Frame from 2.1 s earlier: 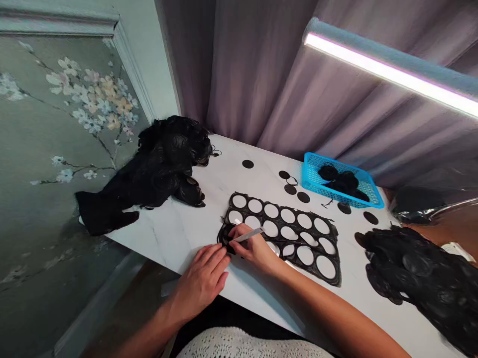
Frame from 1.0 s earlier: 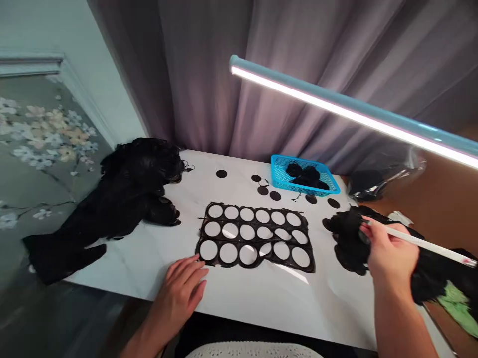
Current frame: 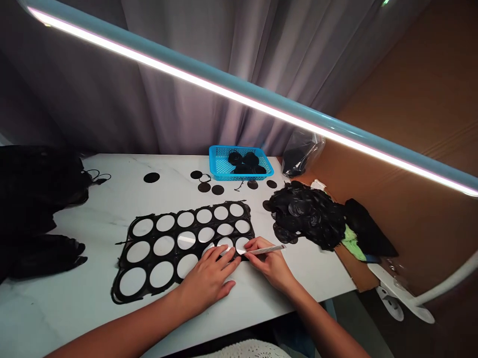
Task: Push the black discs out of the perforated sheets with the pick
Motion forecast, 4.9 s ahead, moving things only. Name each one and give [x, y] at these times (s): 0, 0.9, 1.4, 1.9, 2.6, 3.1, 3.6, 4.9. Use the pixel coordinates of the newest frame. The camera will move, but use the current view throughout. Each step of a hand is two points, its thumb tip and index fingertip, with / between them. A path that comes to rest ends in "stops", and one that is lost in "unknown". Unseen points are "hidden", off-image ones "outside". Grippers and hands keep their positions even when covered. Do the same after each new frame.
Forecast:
white pick tool: [264, 250] [269, 253] [267, 256] [259, 285] [295, 215] [264, 231] [264, 233] [256, 209]
left hand: [230, 279]/[242, 259] [231, 276]/[243, 260] [232, 276]/[243, 261] [230, 276]/[241, 262] [247, 262]/[261, 256] [235, 264]/[244, 244] [235, 264]/[244, 244] [237, 252]/[240, 230]
right hand: [248, 251]/[251, 258] [251, 255]/[253, 261] [250, 256]/[251, 261] [249, 259]/[244, 263] [279, 207]/[284, 208] [247, 235]/[251, 241] [247, 236]/[252, 242] [240, 215]/[245, 219]

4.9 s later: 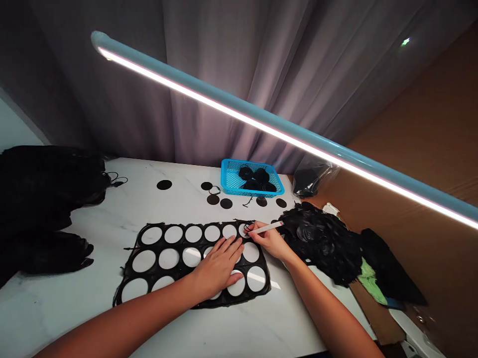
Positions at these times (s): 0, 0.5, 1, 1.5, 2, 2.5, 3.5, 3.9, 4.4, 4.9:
white pick tool: [266, 228] [265, 231] [253, 258] [268, 209] [246, 234] [240, 256] [250, 261] stops
left hand: [242, 272]/[248, 248] [241, 274]/[247, 249] [239, 274]/[246, 248] [230, 270]/[236, 243] [226, 269]/[229, 245] [225, 269]/[229, 245] [220, 295]/[231, 269] stops
right hand: [249, 232]/[253, 237] [248, 234]/[254, 240] [247, 242]/[244, 244] [252, 208]/[256, 214] [231, 238]/[239, 242] [233, 240]/[232, 245] [234, 263]/[242, 269] [234, 264]/[241, 270] stops

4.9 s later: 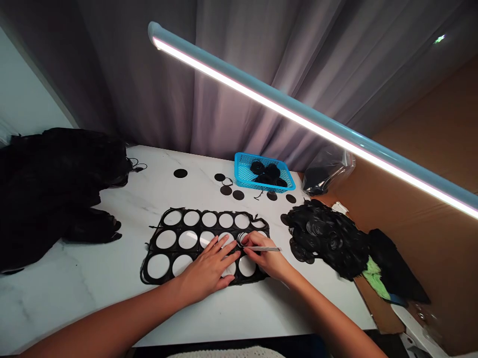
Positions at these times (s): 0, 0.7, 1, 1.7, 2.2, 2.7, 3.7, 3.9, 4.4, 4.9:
white pick tool: [261, 249] [287, 223] [302, 222] [274, 202] [243, 181] [250, 175] [277, 219] [273, 220] [282, 221] [282, 220]
bunch of thin black rings: hidden hidden hidden [247, 218] [239, 208] [246, 200] [251, 222] [250, 223] [251, 219] [252, 223]
left hand: [231, 276]/[243, 254] [230, 275]/[242, 255] [229, 273]/[242, 254] [246, 254]/[257, 238] [245, 255]/[257, 238] [245, 253]/[256, 238] [246, 215]/[245, 210] [248, 220]/[246, 211] [242, 215]/[240, 209] [247, 221]/[245, 212]
right hand: [246, 248]/[251, 254] [280, 219]/[277, 220] [280, 216]/[285, 225] [256, 208]/[260, 211] [229, 200]/[235, 196] [237, 194]/[243, 190] [260, 208]/[258, 214] [257, 211]/[255, 219] [265, 210]/[261, 215] [268, 209]/[263, 215]

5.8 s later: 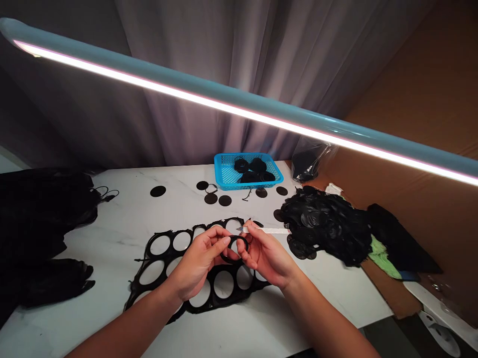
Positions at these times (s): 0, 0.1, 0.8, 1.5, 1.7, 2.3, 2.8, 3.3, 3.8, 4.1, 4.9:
white pick tool: [267, 231] [267, 231] [293, 214] [338, 254] [292, 281] [279, 294] [275, 298] [272, 297] [265, 267] [250, 302] [266, 238]
black perforated sheet: [202, 268] [202, 268] [202, 268] [209, 262] [203, 265] [207, 267] [208, 267] [206, 266] [210, 268] stops
bunch of thin black rings: [237, 248] [237, 247] [264, 209] hidden hidden hidden hidden hidden hidden hidden hidden
left hand: [233, 237]/[232, 241] [233, 237]/[231, 242] [236, 221]/[239, 222] [251, 264]/[258, 248] [228, 295]/[233, 259] [236, 330]/[252, 303] [236, 334]/[251, 306] [235, 333]/[250, 306] [221, 350]/[229, 315] [221, 349]/[229, 315] [219, 350]/[228, 319]
right hand: [248, 224]/[247, 235] [247, 225]/[246, 236] [276, 201]/[275, 209] [304, 251]/[309, 262] [272, 280]/[273, 287] [257, 298]/[264, 305] [257, 302]/[263, 307] [266, 274]/[260, 273] [248, 270]/[254, 275] [230, 315]/[241, 315] [256, 239]/[255, 243]

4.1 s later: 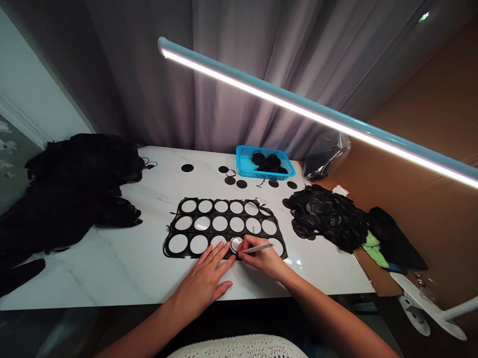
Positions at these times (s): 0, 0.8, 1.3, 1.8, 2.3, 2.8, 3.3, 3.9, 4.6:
white pick tool: [256, 249] [274, 210] [257, 222] [264, 209] [255, 225] [249, 250] [259, 194] [271, 188] [254, 207]
left hand: [230, 279]/[238, 258] [228, 279]/[237, 259] [238, 257]/[239, 236] [235, 253]/[237, 237] [235, 257]/[236, 236] [235, 258]/[237, 237] [237, 246]/[238, 228] [238, 240]/[239, 218] [237, 242]/[242, 226]
right hand: [240, 254]/[248, 256] [266, 210]/[264, 214] [239, 226]/[247, 229] [248, 209]/[255, 214] [239, 231]/[246, 233] [239, 235]/[238, 238] [243, 199]/[251, 202] [257, 190]/[263, 193] [240, 212]/[245, 216]

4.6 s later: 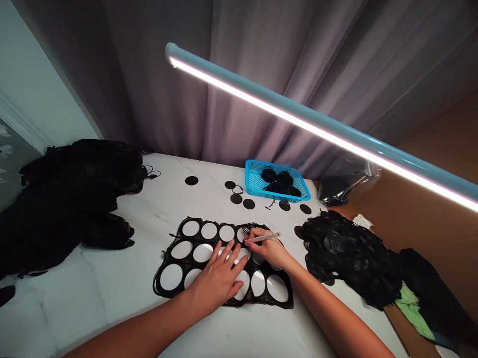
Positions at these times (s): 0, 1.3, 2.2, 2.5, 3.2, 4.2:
white pick tool: [264, 237] [247, 226] [261, 210] [250, 211] [223, 235] [235, 191]
left hand: [241, 279]/[249, 259] [224, 270]/[224, 247] [223, 271]/[225, 248] [215, 270]/[213, 244] [210, 269]/[207, 247] [207, 272]/[207, 249]
right hand: [247, 241]/[252, 247] [229, 234]/[237, 237] [256, 210]/[258, 215] [231, 217]/[238, 220] [209, 241]/[216, 244] [223, 194]/[228, 196]

